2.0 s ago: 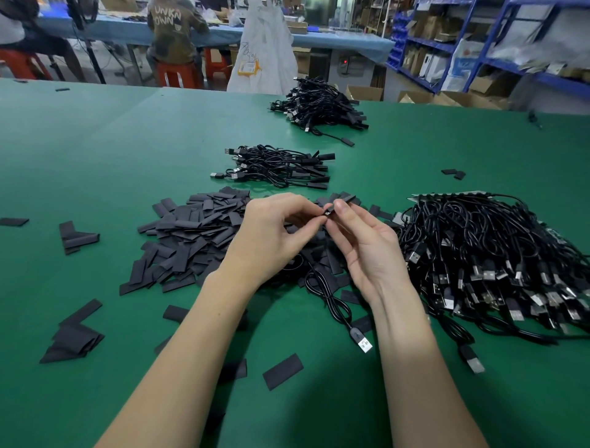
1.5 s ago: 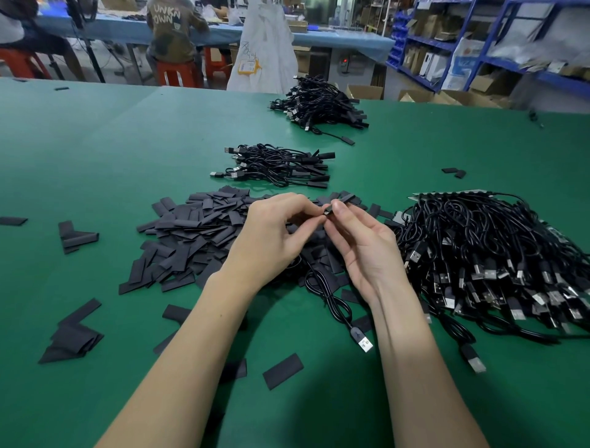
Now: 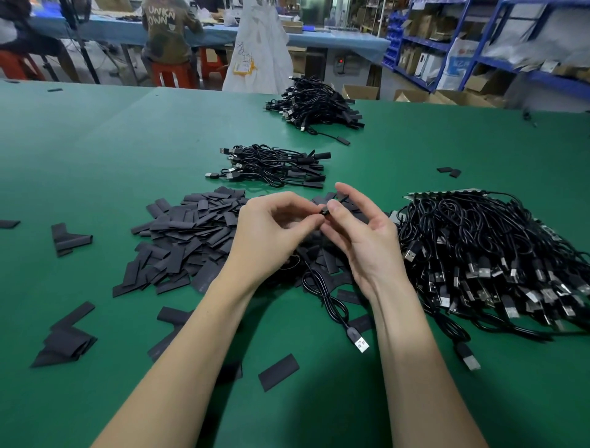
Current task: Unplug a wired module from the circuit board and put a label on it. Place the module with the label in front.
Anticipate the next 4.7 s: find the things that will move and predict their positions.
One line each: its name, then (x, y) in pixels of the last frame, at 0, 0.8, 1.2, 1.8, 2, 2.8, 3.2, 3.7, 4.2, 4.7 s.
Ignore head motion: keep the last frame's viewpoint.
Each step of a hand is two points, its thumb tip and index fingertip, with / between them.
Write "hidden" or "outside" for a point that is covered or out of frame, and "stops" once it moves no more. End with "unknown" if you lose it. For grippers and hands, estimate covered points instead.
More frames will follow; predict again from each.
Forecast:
black USB cable with small circuit module: (291, 263) (294, 257) (298, 256) (298, 252) (298, 253) (293, 255) (297, 257) (292, 261) (281, 229) (295, 119)
flat black label sleeve: (326, 209) (342, 200) (344, 200) (345, 201) (343, 202) (334, 197) (338, 199) (335, 201) (335, 156) (324, 106)
left hand: (319, 221)/(317, 214) (321, 220)/(317, 212) (325, 219)/(323, 210) (325, 221)/(322, 212) (324, 223)/(322, 214) (321, 217)/(322, 217) (322, 220)/(325, 221) (321, 226)/(319, 225) (316, 173)/(318, 179) (313, 105)/(313, 110)
right hand: (329, 205)/(335, 185) (338, 203)/(333, 194) (339, 208)/(335, 193) (336, 211)/(332, 197) (335, 213)/(331, 198) (329, 209)/(337, 178) (337, 199)/(341, 177) (336, 199)/(346, 177) (300, 213)/(284, 211) (312, 211)/(295, 212)

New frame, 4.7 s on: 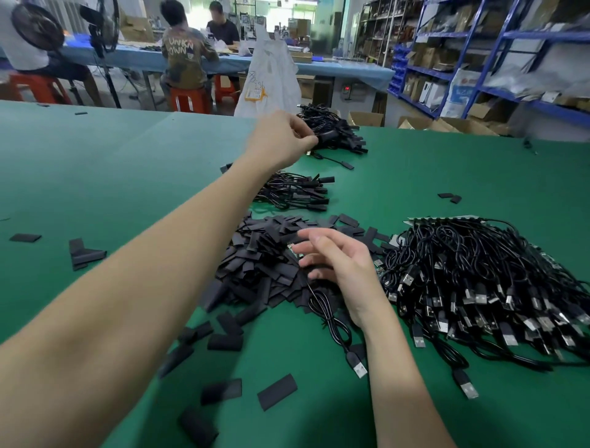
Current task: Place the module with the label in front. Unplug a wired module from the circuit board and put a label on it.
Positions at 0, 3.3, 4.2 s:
black USB cable with small circuit module: (331, 317) (319, 312) (315, 308)
flat black label sleeve: hidden (291, 183) (323, 227)
left hand: (317, 135)/(317, 140) (303, 227)/(304, 223) (303, 229)/(308, 226)
right hand: (313, 234)/(297, 234) (287, 190)/(278, 187) (309, 233)/(312, 222)

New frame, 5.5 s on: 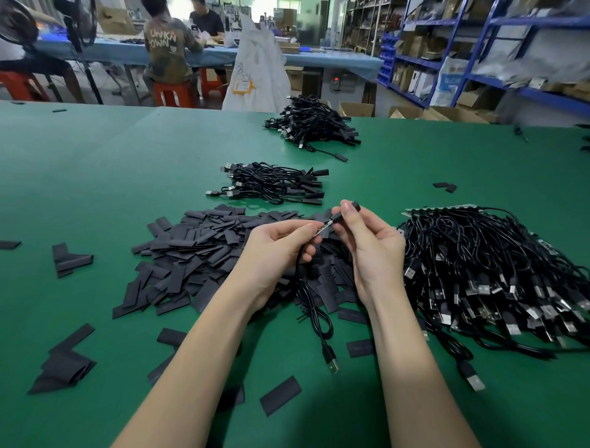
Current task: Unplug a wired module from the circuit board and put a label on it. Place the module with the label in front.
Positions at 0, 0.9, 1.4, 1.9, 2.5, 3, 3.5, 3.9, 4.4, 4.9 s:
black USB cable with small circuit module: (312, 307) (313, 306) (310, 306) (311, 304) (312, 302) (320, 301) (283, 184) (285, 183) hidden hidden
flat black label sleeve: (345, 212) (336, 220) (324, 223) (325, 223) (325, 226) (335, 222) (322, 154) (303, 174) hidden hidden
circuit board strip with a row of black USB cables: (441, 209) (441, 209) (441, 209) (441, 209) (441, 209) (441, 209) (441, 209) (441, 209) (441, 209) (429, 211)
left hand: (315, 227)/(325, 228) (321, 239)/(319, 234) (312, 238)/(311, 231) (318, 239)/(316, 232) (318, 236)/(315, 234) (326, 242)/(322, 242) (306, 151)/(310, 158) (284, 174)/(290, 177) (350, 187)/(350, 189) (428, 202)/(407, 207)
right hand: (342, 209)/(337, 208) (334, 212)/(328, 215) (321, 215)/(317, 221) (325, 217)/(321, 222) (327, 216)/(332, 202) (335, 213)/(337, 204) (372, 201)/(339, 206) (362, 201)/(334, 208) (370, 183)/(359, 185) (458, 195)/(449, 200)

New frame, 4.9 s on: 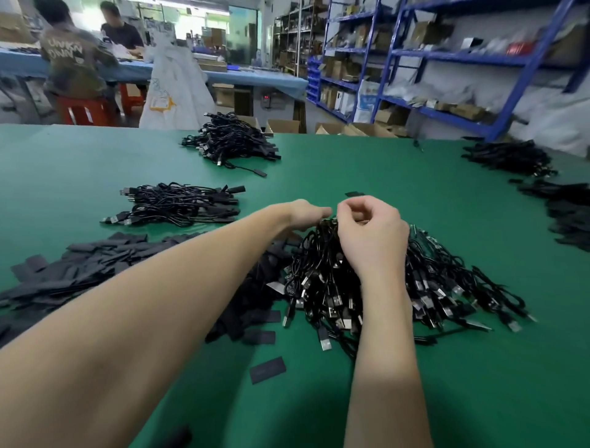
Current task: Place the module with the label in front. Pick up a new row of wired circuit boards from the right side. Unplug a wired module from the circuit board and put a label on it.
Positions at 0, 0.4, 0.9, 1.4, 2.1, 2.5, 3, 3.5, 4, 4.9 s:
circuit board strip with a row of black USB cables: (334, 220) (349, 198) (336, 149) (301, 117) (198, 96) (196, 140) (161, 146) (163, 196) (157, 240) (131, 258)
left hand: (330, 211)/(316, 218) (337, 195)/(327, 190) (309, 153)/(309, 152) (274, 100)/(276, 104) (160, 73)/(165, 73) (177, 129)/(166, 135) (146, 142)/(184, 173) (136, 193)/(162, 210) (136, 238)/(135, 259) (151, 214)/(152, 249)
right hand: (345, 203)/(339, 209) (354, 219)/(352, 221) (361, 192)/(381, 181) (331, 179)/(335, 188) (267, 159)/(273, 157) (209, 155)/(214, 143) (191, 163)/(189, 144) (199, 191)/(180, 209) (185, 239)/(180, 244) (160, 247)/(159, 250)

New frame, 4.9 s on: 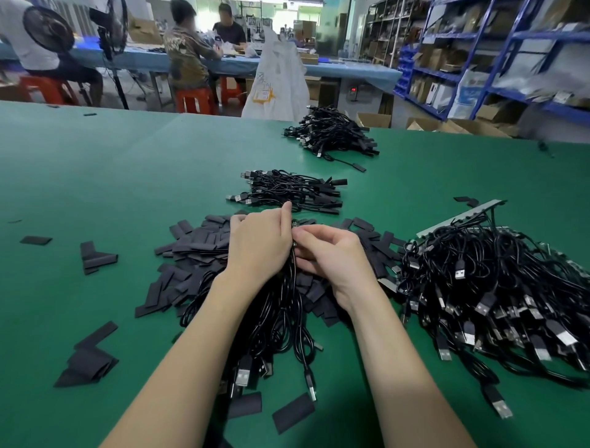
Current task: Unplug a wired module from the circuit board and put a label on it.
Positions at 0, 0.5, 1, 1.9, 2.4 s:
circuit board strip with a row of black USB cables: (272, 236) (270, 239) (273, 239) (289, 228) (288, 230)
black USB cable with small circuit module: (301, 328) (302, 329) (303, 330) (310, 307) (311, 312)
left hand: (287, 200)/(284, 230) (286, 198)/(277, 234) (289, 199)/(273, 232) (316, 215)/(315, 220) (312, 221)/(313, 220)
right hand: (291, 229)/(290, 232) (289, 225)/(287, 231) (292, 229)/(291, 232) (313, 216)/(311, 221) (309, 219)/(307, 222)

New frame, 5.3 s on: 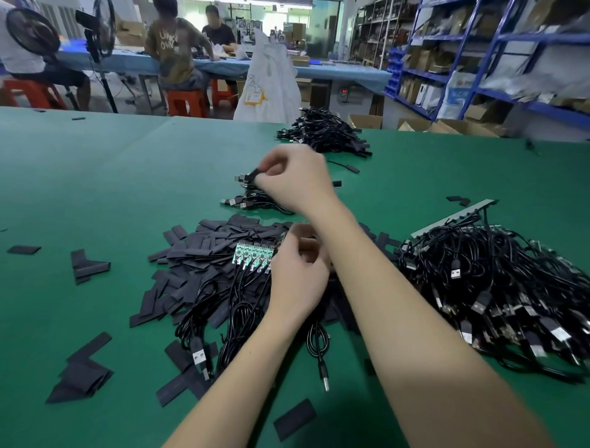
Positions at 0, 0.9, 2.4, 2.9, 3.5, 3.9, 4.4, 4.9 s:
black USB cable with small circuit module: (316, 325) (314, 328) (316, 326) (316, 322) (316, 318) (315, 314) (314, 312) (318, 316)
flat black label sleeve: (254, 175) (370, 223) (369, 227) (364, 231) stops
left hand: (325, 245)/(325, 235) (340, 246)/(341, 241) (344, 251)/(337, 241) (344, 253)/(344, 246) (345, 249)/(345, 245) (348, 253)/(344, 243) (348, 249)/(343, 242) (350, 242)/(350, 245)
right hand: (262, 177)/(257, 174) (365, 224)/(371, 215) (367, 228)/(369, 222) (363, 230)/(365, 226) (360, 230)/(358, 225) (361, 227)/(365, 213) stops

